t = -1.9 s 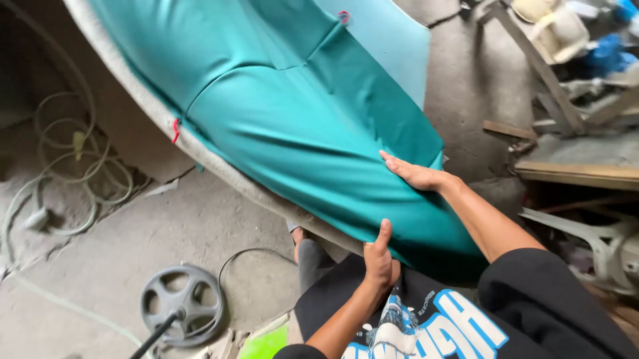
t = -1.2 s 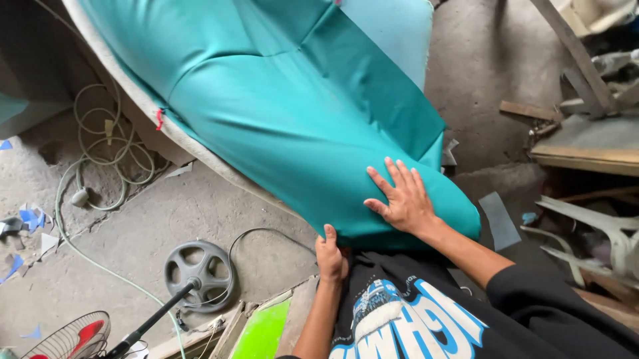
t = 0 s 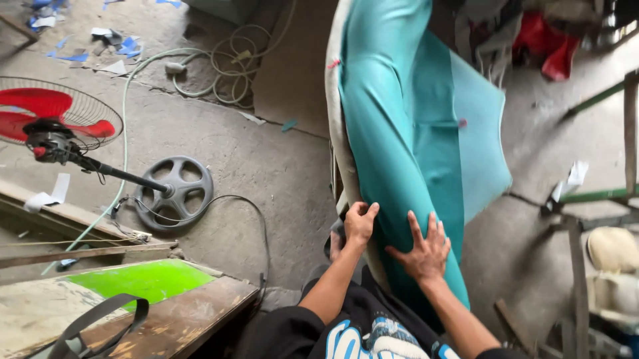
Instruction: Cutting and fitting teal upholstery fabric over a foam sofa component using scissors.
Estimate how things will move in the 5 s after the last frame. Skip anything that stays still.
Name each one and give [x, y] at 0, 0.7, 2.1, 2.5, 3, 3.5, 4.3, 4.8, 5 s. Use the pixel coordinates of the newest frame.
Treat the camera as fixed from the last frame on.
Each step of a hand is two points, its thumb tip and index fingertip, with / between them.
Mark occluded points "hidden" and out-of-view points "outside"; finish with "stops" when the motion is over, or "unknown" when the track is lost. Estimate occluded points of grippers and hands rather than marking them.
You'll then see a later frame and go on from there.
teal upholstery fabric cover: [394, 130] [393, 118] [383, 91] [381, 92] [385, 93] [382, 96] [376, 81] outside [374, 6]
left hand: [377, 203]/[369, 205] [372, 172]/[353, 171] [345, 137]/[344, 144] [371, 159]/[361, 172] [355, 171]/[340, 184] [274, 159]/[270, 167] [317, 68]/[310, 58] [327, 18]/[340, 20] [338, 41]/[357, 39]
right hand: [386, 250]/[411, 213] [386, 248]/[410, 213] [376, 139]/[398, 125] [373, 137]/[395, 123] [375, 180]/[406, 171] [357, 168]/[394, 143] [308, 114]/[331, 95] [298, 44]/[313, 29] unknown

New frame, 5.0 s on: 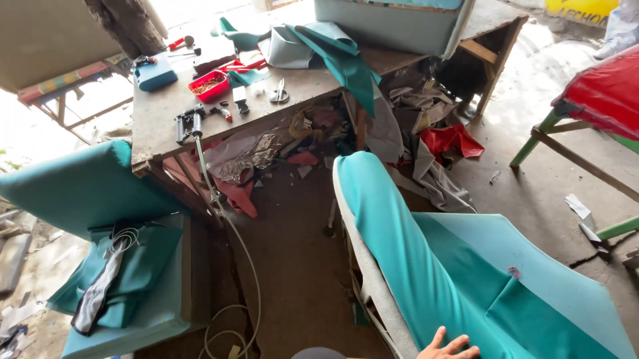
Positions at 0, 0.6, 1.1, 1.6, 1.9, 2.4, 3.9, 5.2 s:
teal upholstery fabric cover: [449, 294] [513, 315] [510, 316] [508, 309] [494, 320] [479, 331] [489, 337] [462, 334]
left hand: outside/[487, 357] outside/[519, 345] [523, 345]/[517, 337] [520, 325]/[514, 329] [508, 317]/[499, 317] [504, 280]/[512, 255] [477, 317]/[476, 320] [531, 259]/[529, 244]

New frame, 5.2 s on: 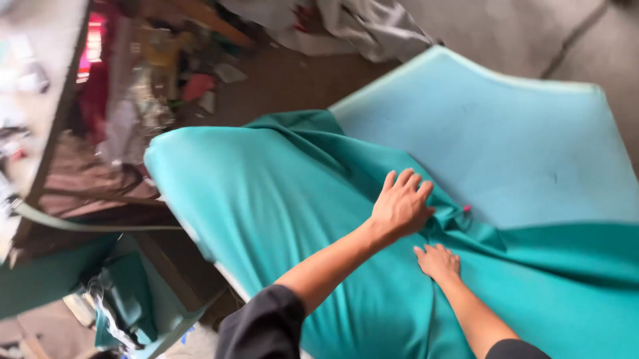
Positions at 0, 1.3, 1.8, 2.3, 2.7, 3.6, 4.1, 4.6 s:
teal upholstery fabric cover: [409, 259] [275, 174] stops
dark-handled scissors: hidden [32, 66] [32, 66] [28, 64] hidden hidden outside outside

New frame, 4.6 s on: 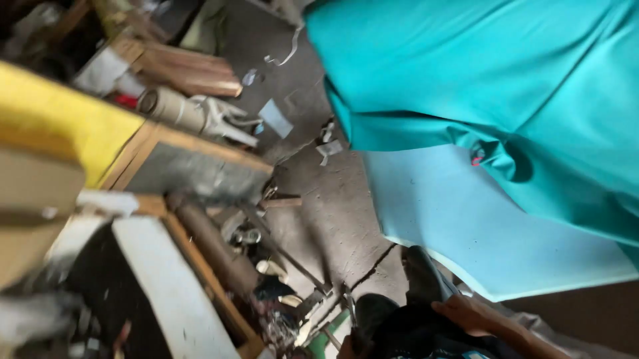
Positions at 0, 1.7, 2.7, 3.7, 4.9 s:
teal upholstery fabric cover: [529, 90] [483, 137] [465, 79] [433, 89] [429, 93]
dark-handled scissors: [351, 314] hidden [357, 150] [378, 172] [375, 151]
left hand: [375, 342]/[357, 333] [357, 125]/[355, 132] [364, 162]/[361, 156] [384, 180]/[384, 184] [379, 161]/[378, 164]
right hand: [432, 303]/[456, 321] [410, 163]/[425, 153] [402, 117]/[405, 107] [391, 150]/[389, 144] [393, 147]/[390, 144]

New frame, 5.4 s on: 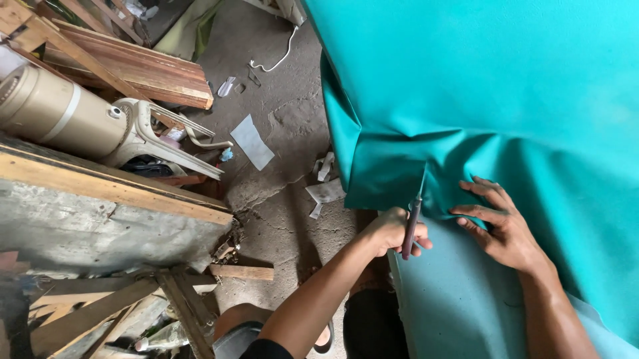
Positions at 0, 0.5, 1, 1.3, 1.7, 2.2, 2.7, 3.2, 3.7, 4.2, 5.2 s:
teal upholstery fabric cover: [504, 120] [506, 120] [496, 125] [499, 106] [514, 104] [529, 104] [535, 118] [554, 130] [565, 128] [573, 141] [596, 165]
dark-handled scissors: [415, 209] [416, 191] [415, 199] [371, 260] [381, 238] [395, 210] [416, 198] [418, 183] [416, 182] [411, 201] [469, 286]
left hand: [424, 234]/[424, 239] [428, 213]/[425, 219] [426, 220]/[424, 228] [377, 288]/[379, 287] [393, 264]/[392, 258] [410, 232]/[410, 228] [429, 212]/[428, 215] [435, 194]/[434, 198] [432, 194]/[433, 198] [428, 217]/[425, 219] [490, 317]/[474, 313]
right hand: [460, 223]/[451, 214] [467, 218]/[458, 213] [468, 218]/[469, 201] [458, 164]/[457, 146] [431, 151]/[432, 132] [437, 153]/[440, 131] [430, 165]/[438, 133] [429, 162]/[436, 133] [431, 158]/[433, 134] [430, 163]/[435, 137] [505, 247]/[505, 243]

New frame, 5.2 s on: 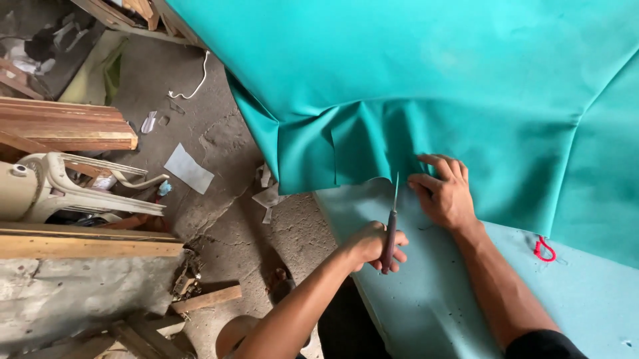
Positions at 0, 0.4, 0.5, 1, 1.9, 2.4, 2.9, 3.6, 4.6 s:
teal upholstery fabric cover: [449, 100] [450, 100] [451, 102] [443, 94] [425, 46] [438, 69] [419, 82] [416, 79] [438, 69]
dark-handled scissors: [391, 223] [398, 209] [396, 211] [400, 184] [393, 165] [388, 159] [386, 164] [389, 155] [330, 252]
left hand: [410, 240]/[403, 246] [415, 229]/[407, 236] [413, 231]/[407, 237] [419, 196]/[415, 205] [410, 183]/[409, 188] [404, 170]/[403, 179] [400, 178]/[397, 189] [403, 166]/[405, 175] [347, 273]/[345, 270]
right hand: [412, 185]/[411, 182] [412, 183]/[411, 184] [411, 182]/[411, 183] [415, 178]/[411, 180] [396, 98]/[395, 87] [397, 118]/[394, 98] [403, 176]/[393, 160] [416, 167]/[397, 165] [437, 111]/[437, 84]

